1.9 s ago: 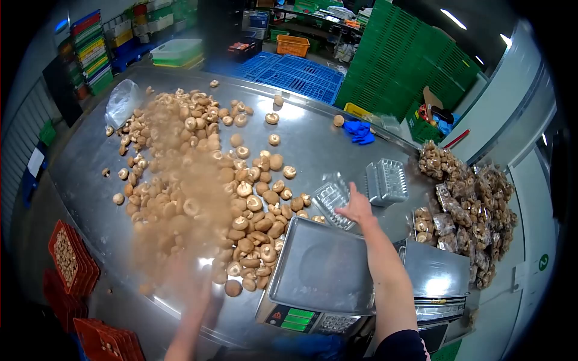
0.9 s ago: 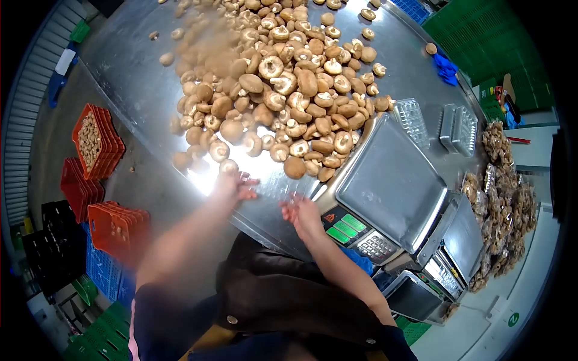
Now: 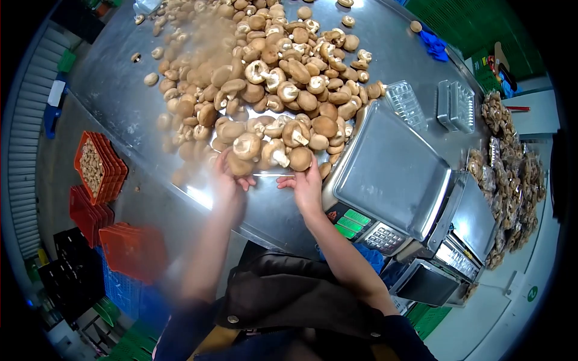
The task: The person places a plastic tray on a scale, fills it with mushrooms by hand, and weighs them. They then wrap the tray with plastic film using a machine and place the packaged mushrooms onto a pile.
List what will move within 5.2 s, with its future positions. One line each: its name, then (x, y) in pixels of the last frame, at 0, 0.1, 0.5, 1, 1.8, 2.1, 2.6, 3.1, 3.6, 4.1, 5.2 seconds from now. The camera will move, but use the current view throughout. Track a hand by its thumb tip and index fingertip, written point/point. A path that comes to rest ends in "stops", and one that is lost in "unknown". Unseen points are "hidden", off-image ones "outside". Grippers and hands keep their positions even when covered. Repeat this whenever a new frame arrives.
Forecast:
clear plastic mushroom tray: (266, 152) (267, 155) (332, 170) (390, 189) (392, 191) (392, 191) (392, 191) (392, 193) (469, 232) (479, 236) (480, 232)
round brown mushroom: (301, 159) (302, 160) (373, 187) (413, 208) (429, 234) hidden hidden hidden hidden hidden hidden
mushroom with white stem: (295, 134) (296, 134) (383, 140) (405, 151) (403, 198) hidden hidden hidden hidden hidden hidden
left hand: (237, 162)/(233, 148) (234, 172)/(233, 153) (294, 182)/(294, 162) (355, 188)/(355, 174) (407, 208)/(410, 183) (299, 236)/(296, 215) (323, 188)/(326, 167) (361, 180)/(362, 163) (461, 226)/(463, 212) (471, 230)/(473, 219) (483, 225)/(481, 204)
right hand: (296, 166)/(301, 150) (299, 169)/(304, 152) (366, 192)/(374, 171) (410, 215)/(422, 201) (416, 241)/(438, 224) (314, 258)/(322, 233) (417, 231)/(429, 218) (415, 216)/(424, 195) (471, 252)/(482, 237) (482, 254)/(489, 243) (490, 234)/(493, 226)

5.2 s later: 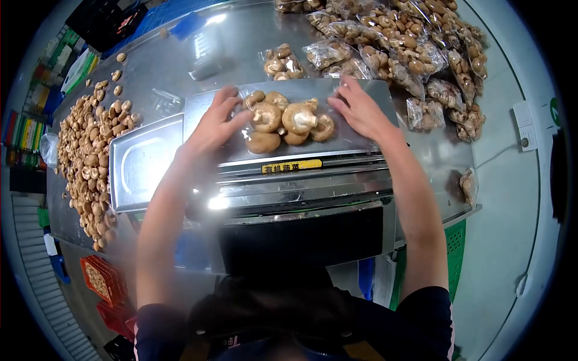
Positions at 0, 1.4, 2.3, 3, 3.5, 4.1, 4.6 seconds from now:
clear plastic mushroom tray: (289, 122) (256, 287) (220, 338) (187, 329) (212, 292) (334, 173) hidden
left hand: (247, 115)/(240, 97) (199, 270)/(195, 286) (178, 265)/(180, 269) (200, 309)/(235, 320) (169, 254)/(192, 258) (193, 263)/(216, 262) (175, 266)/(186, 267)
right hand: (332, 103)/(337, 88) (338, 269)/(345, 279) (200, 315)/(201, 311) (245, 281)/(237, 273) (244, 274)/(232, 269) (392, 164)/(374, 160) (236, 168)/(241, 171)

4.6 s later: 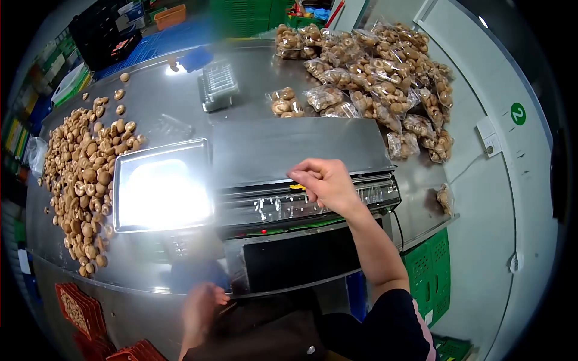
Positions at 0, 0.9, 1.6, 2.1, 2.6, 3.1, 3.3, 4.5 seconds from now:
clear plastic mushroom tray: hidden (161, 131) (158, 131) (79, 199) (115, 267) (92, 221) (91, 222) (150, 202)
left hand: (202, 285)/(213, 286) (98, 255)/(78, 254) (83, 229)/(72, 228) (63, 235)/(61, 224) (101, 283)/(106, 278) (80, 230)/(80, 227) (81, 233)/(80, 229) (123, 217)/(126, 211)
right hand: (295, 175)/(294, 180) (165, 142)/(176, 116) (159, 149)/(163, 123) (78, 217)/(80, 196) (122, 268)/(124, 263) (97, 213)/(98, 213) (98, 214)/(97, 217) (172, 203)/(179, 194)

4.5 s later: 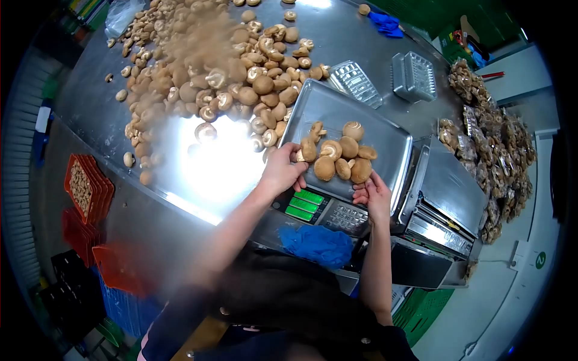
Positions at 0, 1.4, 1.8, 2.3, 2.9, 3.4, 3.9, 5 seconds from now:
clear plastic mushroom tray: (336, 159) (332, 157) (332, 157) (332, 157) (332, 157) (334, 157) (426, 194) (468, 208)
large brown mushroom: hidden (353, 167) (348, 157) (349, 157) (349, 157) (350, 157) (439, 196) (473, 207)
round brown mushroom: hidden (287, 153) (326, 150) (323, 144) (323, 144) (322, 142) (424, 182) (467, 197)
small mushroom with white stem: (353, 131) (358, 114) (358, 114) (364, 102) hidden hidden hidden hidden
left hand: (306, 165)/(301, 153) (289, 164)/(287, 134) (329, 159)/(333, 135) (288, 146)/(287, 131) (224, 173)/(220, 160) (295, 160)/(298, 137) (409, 204)/(408, 179) (426, 236)/(433, 233)
right hand: (368, 179)/(368, 169) (340, 179)/(370, 155) (353, 168)/(369, 145) (360, 110)/(364, 93) (380, 177)/(382, 165) (368, 176)/(370, 160) (443, 211)/(442, 193) (471, 261)/(471, 257)

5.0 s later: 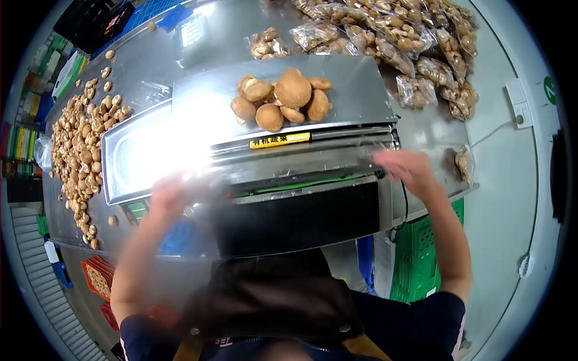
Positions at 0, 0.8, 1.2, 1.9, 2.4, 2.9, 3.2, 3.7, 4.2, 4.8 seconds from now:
clear plastic mushroom tray: (281, 99) (296, 182) (285, 221) (258, 279) (246, 323) (236, 306) (265, 231) hidden hidden hidden
large brown mushroom: (293, 89) (310, 197) (293, 229) (259, 281) hidden hidden hidden hidden hidden hidden
round brown mushroom: (257, 90) (265, 184) (263, 221) (233, 275) hidden hidden hidden hidden hidden hidden
left hand: (194, 189)/(199, 181) (223, 145)/(228, 163) (226, 206)/(224, 212) (230, 270)/(227, 266) (222, 337)/(255, 309) (234, 300)/(263, 299) (224, 264)/(242, 264) (153, 250)/(161, 249) (84, 241)/(74, 240) (82, 217)/(79, 221)
right hand: (387, 167)/(378, 161) (363, 151)/(364, 165) (339, 202)/(338, 203) (263, 274)/(268, 279) (230, 302)/(229, 300) (260, 297)/(248, 287) (292, 201)/(282, 197) (231, 145)/(228, 155) (110, 210)/(121, 214) (98, 134)/(102, 138)

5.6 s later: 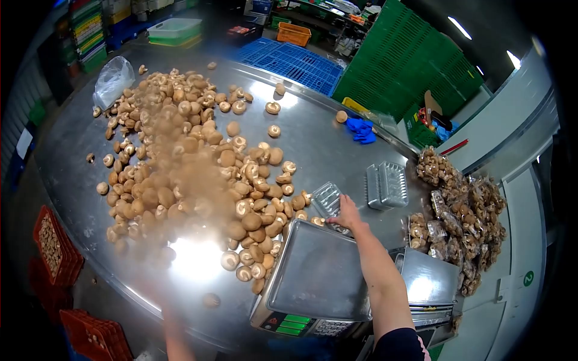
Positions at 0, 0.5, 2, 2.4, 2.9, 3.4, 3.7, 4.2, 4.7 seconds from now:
clear plastic mushroom tray: hidden hidden (347, 170) (349, 177) (348, 175) (347, 176) (283, 206) (203, 298) (176, 231)
left hand: (156, 267)/(139, 264) (211, 286)/(183, 265) (196, 303)/(189, 288) (205, 295)/(201, 284) (202, 313)/(201, 305) (218, 300)/(219, 295) (198, 292)/(210, 285) (175, 308)/(176, 303) (160, 232)/(159, 230)
right hand: (328, 223)/(340, 195) (325, 219)/(339, 194) (343, 195)/(360, 171) (345, 200)/(359, 178) (346, 191)/(361, 174) (344, 191)/(365, 173) (317, 228)/(310, 222) (223, 308)/(228, 291) (204, 239)/(203, 232)

